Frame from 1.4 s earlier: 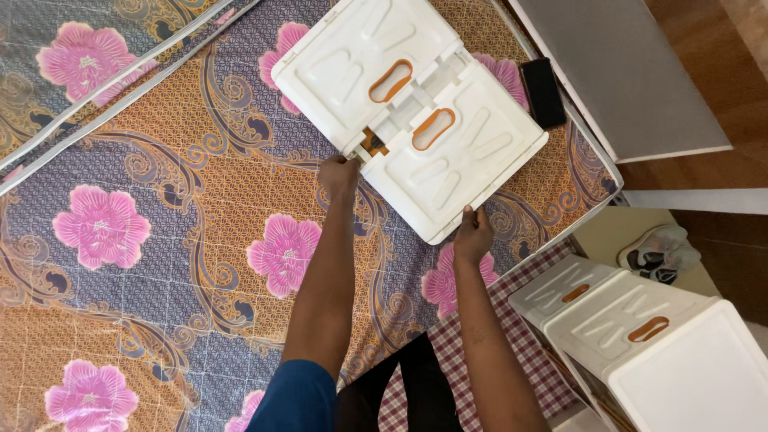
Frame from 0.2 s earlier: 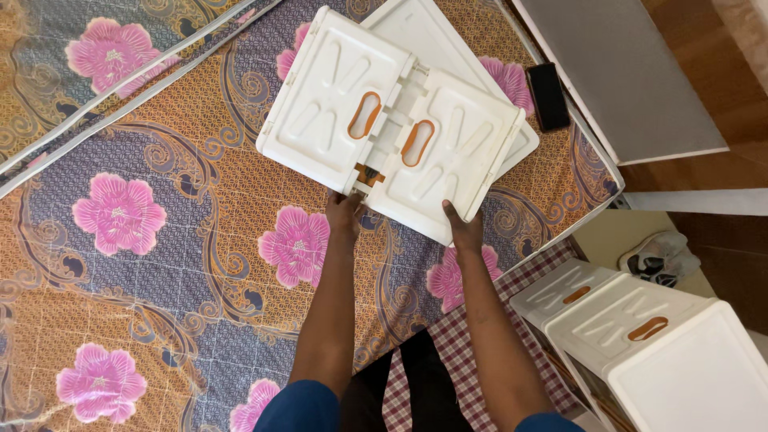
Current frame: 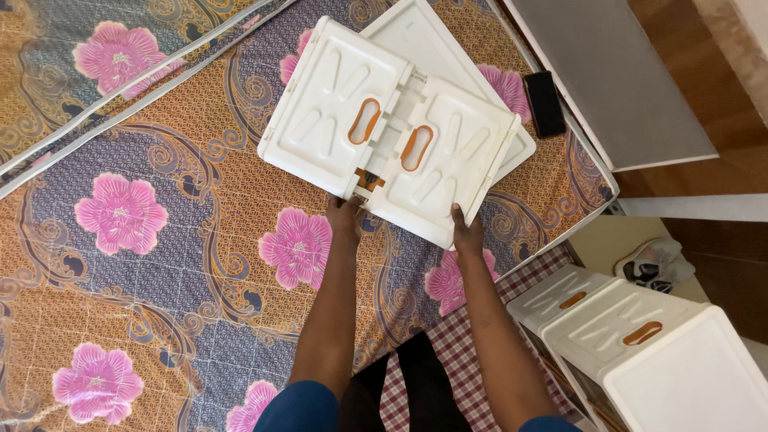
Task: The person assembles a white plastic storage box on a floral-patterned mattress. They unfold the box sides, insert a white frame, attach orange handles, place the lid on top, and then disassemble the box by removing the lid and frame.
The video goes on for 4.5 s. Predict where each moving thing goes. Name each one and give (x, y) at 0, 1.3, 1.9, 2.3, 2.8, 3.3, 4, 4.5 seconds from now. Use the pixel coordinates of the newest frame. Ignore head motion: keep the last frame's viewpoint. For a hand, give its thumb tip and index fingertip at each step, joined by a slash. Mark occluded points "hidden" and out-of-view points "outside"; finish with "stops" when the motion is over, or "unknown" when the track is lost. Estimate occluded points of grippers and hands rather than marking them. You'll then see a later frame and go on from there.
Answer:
white folding storage box with orange handles: (390, 133) (386, 132) (370, 127) (320, 173) (251, 270) (228, 314) (241, 306) (239, 313)
left hand: (360, 198)/(348, 186) (360, 195)/(348, 190) (351, 207)/(334, 202) (324, 255)/(307, 250) (277, 341)/(262, 339) (258, 369)/(248, 368) (279, 357)/(269, 356) (276, 368)/(275, 365)
right hand: (455, 204)/(465, 200) (464, 199)/(465, 196) (466, 197)/(470, 191) (440, 230)/(448, 209) (369, 294)/(372, 274) (333, 315)/(334, 289) (336, 302)/(337, 274) (343, 312)/(345, 281)

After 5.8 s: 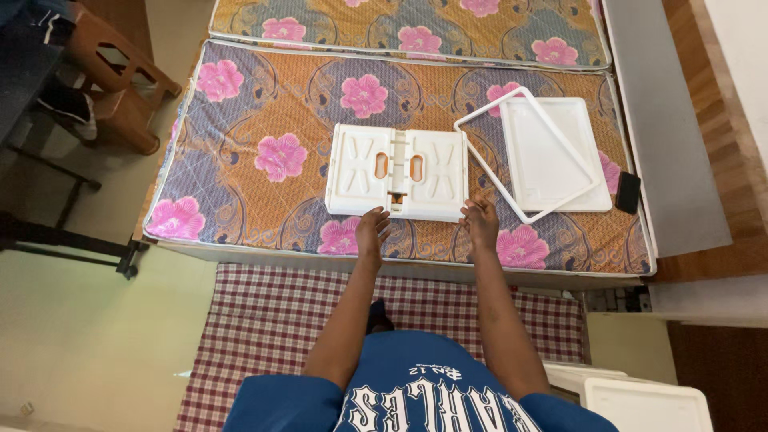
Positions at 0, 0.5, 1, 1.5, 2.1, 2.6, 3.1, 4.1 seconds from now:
left hand: (375, 212)/(380, 207) (380, 238)/(385, 232) (350, 220)/(354, 217) (367, 204)/(361, 200) (386, 218)/(389, 200) (380, 214)/(387, 201) (377, 213)/(387, 199) (331, 189)/(323, 185)
right hand: (469, 205)/(475, 197) (493, 223)/(497, 215) (447, 209)/(454, 201) (421, 201)/(432, 192) (399, 218)/(398, 198) (401, 217)/(395, 205) (404, 217)/(399, 202) (450, 196)/(463, 184)

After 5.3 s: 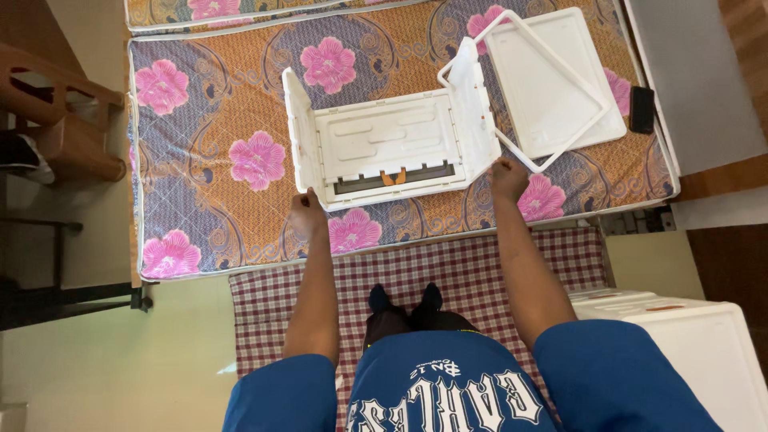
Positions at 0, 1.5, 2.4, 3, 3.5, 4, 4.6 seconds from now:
left hand: (312, 188)/(310, 198) (320, 216)/(327, 201) (360, 296)/(365, 266) (349, 338)/(349, 300) (292, 358)/(299, 312) (254, 383)/(268, 332) (268, 385)/(286, 336)
right hand: (494, 164)/(494, 161) (487, 204)/(490, 191) (554, 268)/(544, 248) (541, 293)/(531, 265) (490, 310)/(489, 279) (476, 361)/(478, 317) (467, 399)/(476, 349)

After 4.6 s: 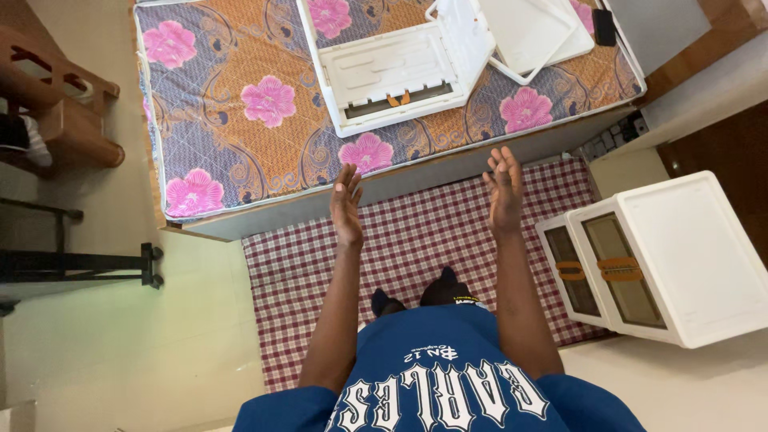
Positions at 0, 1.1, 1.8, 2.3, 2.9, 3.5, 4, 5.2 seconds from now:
left hand: (340, 186)/(344, 164) (393, 96)/(387, 80) (382, 70)/(375, 57) (329, 52)/(329, 41) (310, 42)/(314, 35) (334, 20)/(336, 16) (348, 21)/(349, 19) (347, 63)/(345, 69)
right hand: (506, 167)/(504, 149) (543, 62)/(528, 49) (522, 29)/(508, 21) (471, 13)/(464, 9) (445, 6)/(442, 6) outside outside/(438, 3) (406, 79)/(402, 92)

